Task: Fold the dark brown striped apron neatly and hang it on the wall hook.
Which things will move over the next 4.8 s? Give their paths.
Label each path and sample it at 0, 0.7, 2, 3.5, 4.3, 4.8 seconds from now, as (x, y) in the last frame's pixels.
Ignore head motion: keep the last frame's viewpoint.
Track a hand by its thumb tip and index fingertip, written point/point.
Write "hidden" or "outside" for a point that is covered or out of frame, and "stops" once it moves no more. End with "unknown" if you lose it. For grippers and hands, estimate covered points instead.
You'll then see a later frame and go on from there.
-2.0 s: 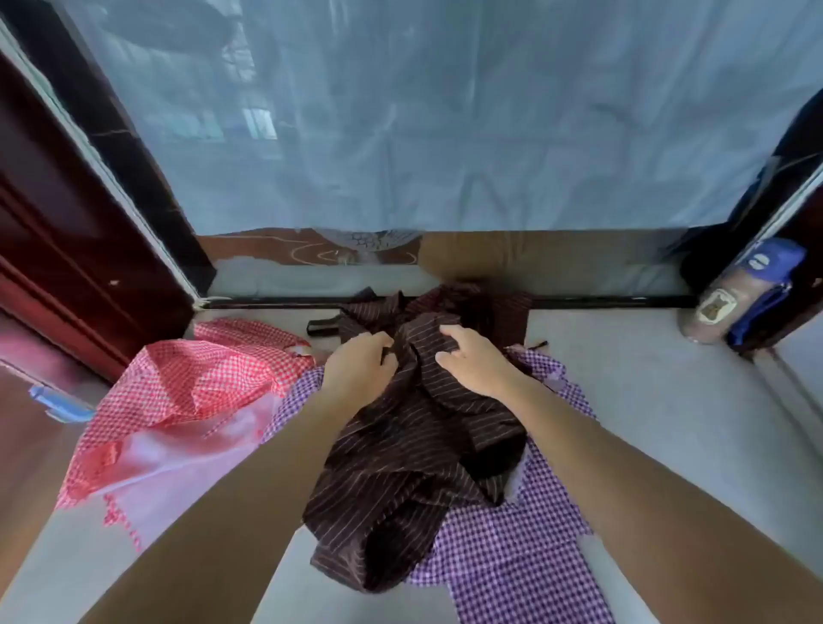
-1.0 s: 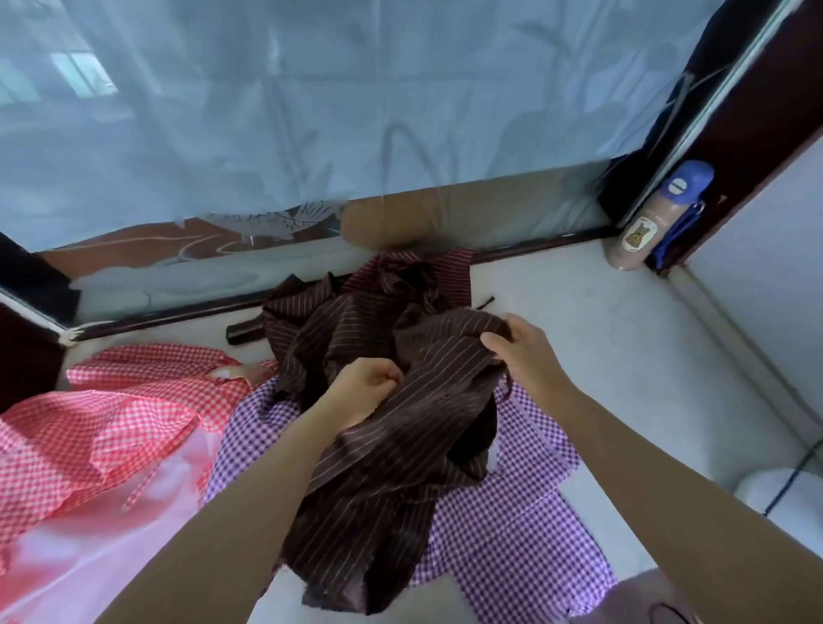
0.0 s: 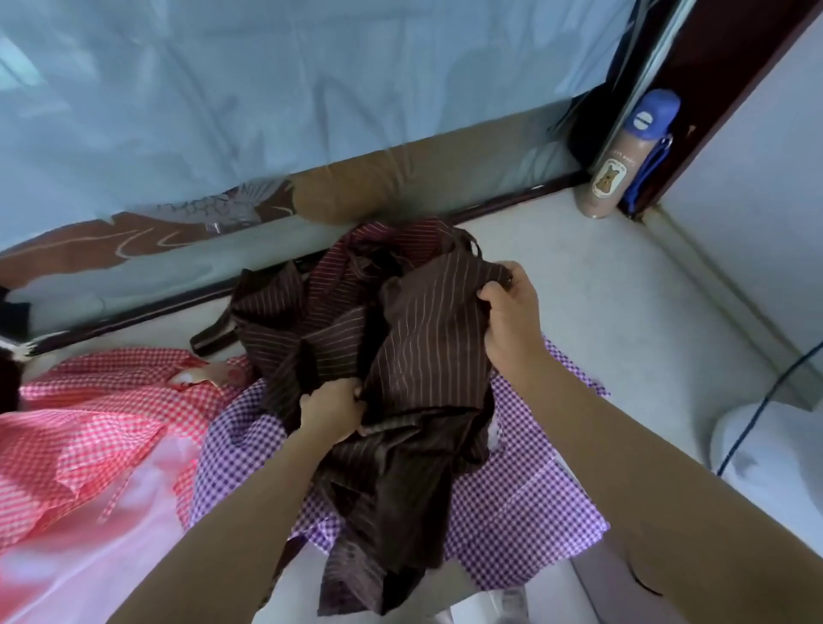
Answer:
dark brown striped apron with coffee logo: (418, 380) (408, 422) (476, 559) outside outside outside
left hand: (358, 395)/(358, 392) (335, 429)/(342, 430) (380, 582)/(318, 559) outside outside outside
right hand: (479, 295)/(482, 278) (458, 426)/(428, 388) (565, 472)/(560, 487) outside outside outside

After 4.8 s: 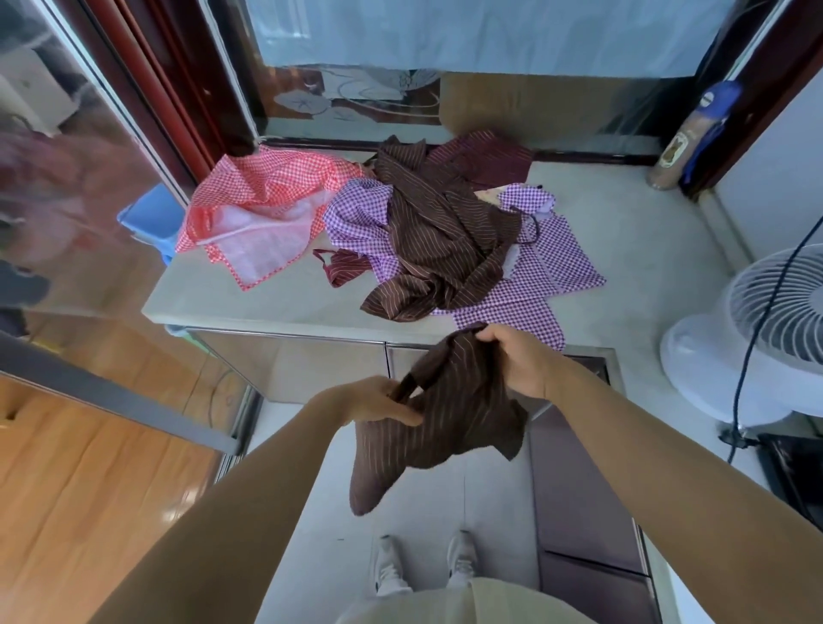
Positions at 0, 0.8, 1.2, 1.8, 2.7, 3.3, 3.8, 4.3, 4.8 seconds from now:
dark brown striped apron with coffee logo: (440, 412) (489, 425) (452, 404) (417, 398) (429, 393) (437, 408) (425, 403) (416, 455) (435, 436)
left hand: (419, 422)/(414, 412) (416, 329)/(418, 351) (436, 341)/(452, 348) (368, 327)/(379, 337) (375, 343)/(383, 344) (424, 381)/(433, 381) (381, 322)/(402, 321) (349, 367)/(347, 376) (397, 423)/(406, 417)
right hand: (470, 342)/(455, 353) (493, 318)/(480, 329) (463, 367)/(440, 331) (468, 360)/(473, 366) (513, 395)/(523, 414) (445, 283)/(413, 279) (448, 476)/(442, 425) (458, 349)/(426, 373) (455, 371)/(439, 365)

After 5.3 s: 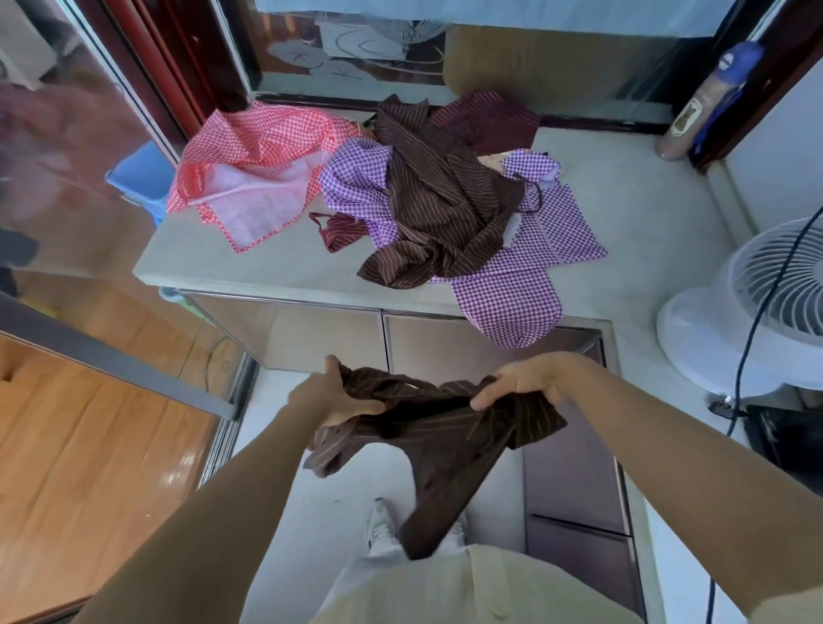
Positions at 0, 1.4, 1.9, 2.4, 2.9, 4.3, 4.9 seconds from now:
dark brown striped apron with coffee logo: (437, 427) (419, 428) (410, 446) (397, 448) (442, 431) (464, 446) (461, 408)
left hand: (386, 410)/(339, 377) (315, 353)/(315, 361) (289, 367)/(297, 368) (306, 446)/(290, 439) (374, 392)/(386, 388) (412, 385)/(425, 389) (399, 383)/(412, 362)
right hand: (471, 409)/(483, 416) (534, 343)/(530, 338) (515, 350)/(511, 358) (495, 376)/(487, 378) (508, 401)/(497, 407) (500, 423)/(473, 421) (466, 360)/(447, 347)

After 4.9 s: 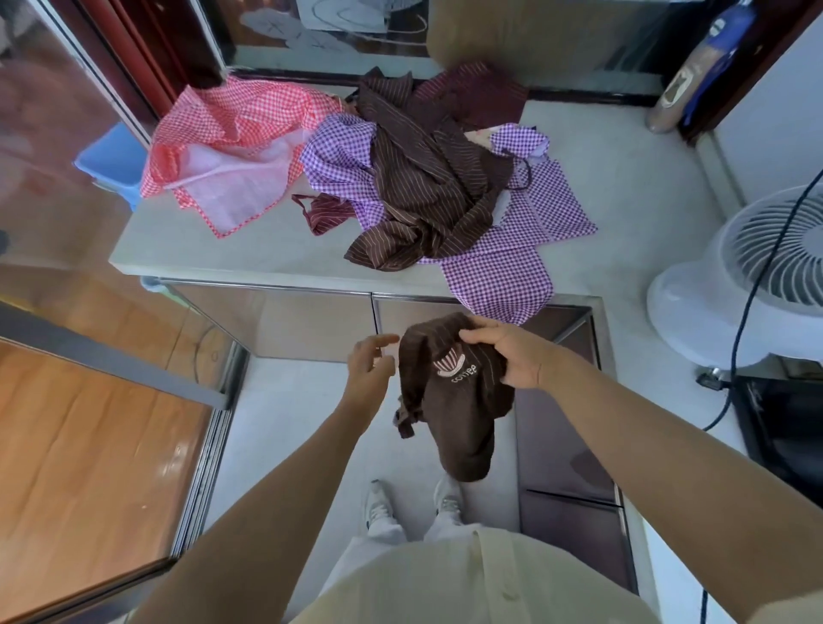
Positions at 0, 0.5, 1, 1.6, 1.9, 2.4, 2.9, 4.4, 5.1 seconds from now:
dark brown striped apron with coffee logo: (454, 389) (456, 385) (424, 403) (417, 355) (418, 440) (414, 426) (418, 436) (420, 423) (409, 447)
left hand: (390, 366)/(403, 344) (407, 346)/(409, 358) (405, 341)/(409, 353) (324, 276)/(336, 279) (357, 452)/(353, 459) (326, 324)/(326, 329) (324, 386)/(315, 396) (297, 371)/(300, 365) (381, 381)/(377, 343)
right hand: (457, 340)/(438, 328) (477, 320)/(494, 267) (437, 356)/(427, 364) (503, 279)/(499, 266) (491, 473)/(499, 462) (473, 298)/(489, 288) (467, 375)/(464, 358) (465, 331)/(463, 323) (415, 395)/(399, 393)

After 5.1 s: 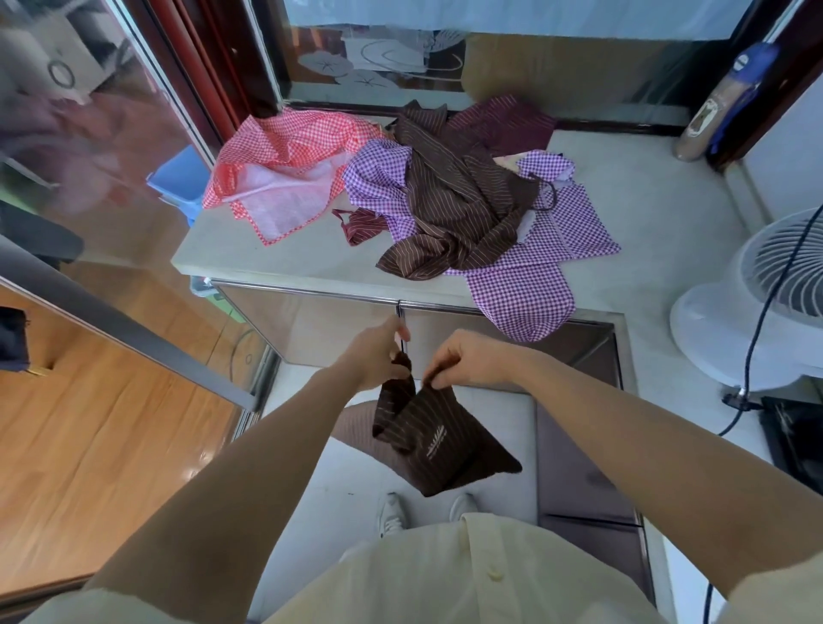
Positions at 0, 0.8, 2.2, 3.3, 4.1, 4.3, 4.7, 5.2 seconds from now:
dark brown striped apron with coffee logo: (427, 435) (428, 398) (414, 401) (403, 423) (387, 318) (423, 297) (486, 220) (438, 187)
left hand: (404, 373)/(402, 339) (365, 383)/(367, 391) (417, 328)/(422, 334) (396, 348)/(401, 326) (342, 216)/(348, 217) (343, 188)/(348, 188) (338, 144)/(338, 150) (369, 121)/(364, 111)
right hand: (435, 386)/(420, 382) (444, 353)/(445, 337) (428, 338)/(423, 324) (412, 342)/(415, 337) (436, 340)/(442, 337) (470, 297)/(476, 295) (467, 175)/(472, 179) (402, 143)/(406, 145)

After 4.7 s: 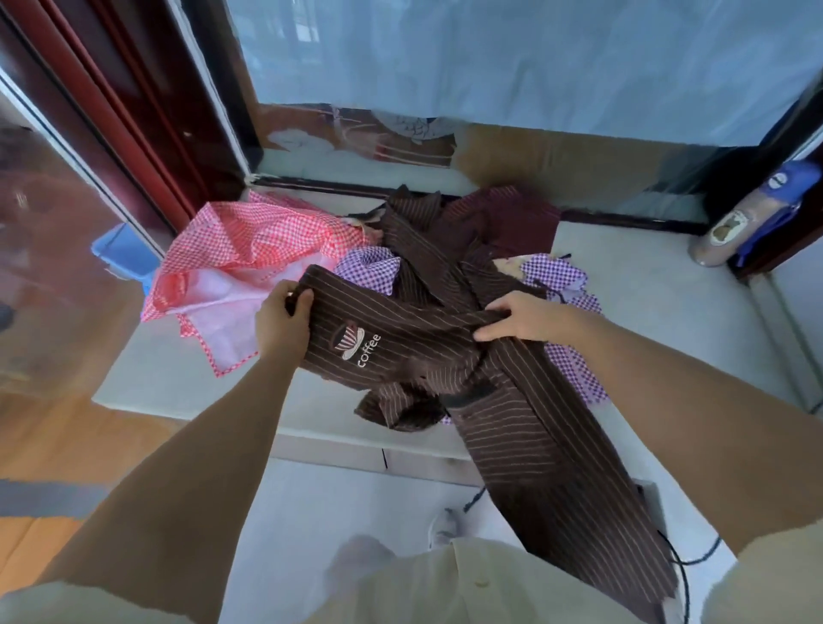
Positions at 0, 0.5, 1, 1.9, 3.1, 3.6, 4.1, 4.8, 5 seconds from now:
dark brown striped apron with coffee logo: (495, 399) (432, 332) (436, 335) (470, 321) (461, 330) (456, 323) (452, 329) stops
left hand: (306, 289)/(305, 290) (348, 241)/(342, 222) (395, 261)/(407, 260) (416, 274)/(409, 277) (396, 292)/(434, 275) (387, 272)/(418, 258) (382, 267)/(407, 259) stops
right hand: (471, 337)/(475, 337) (388, 267)/(393, 264) (444, 311)/(473, 301) (472, 244)/(470, 249) (451, 278)/(428, 261) (448, 252)/(451, 264) (467, 281)/(457, 289) (444, 270)/(447, 277) (444, 272)/(433, 273)

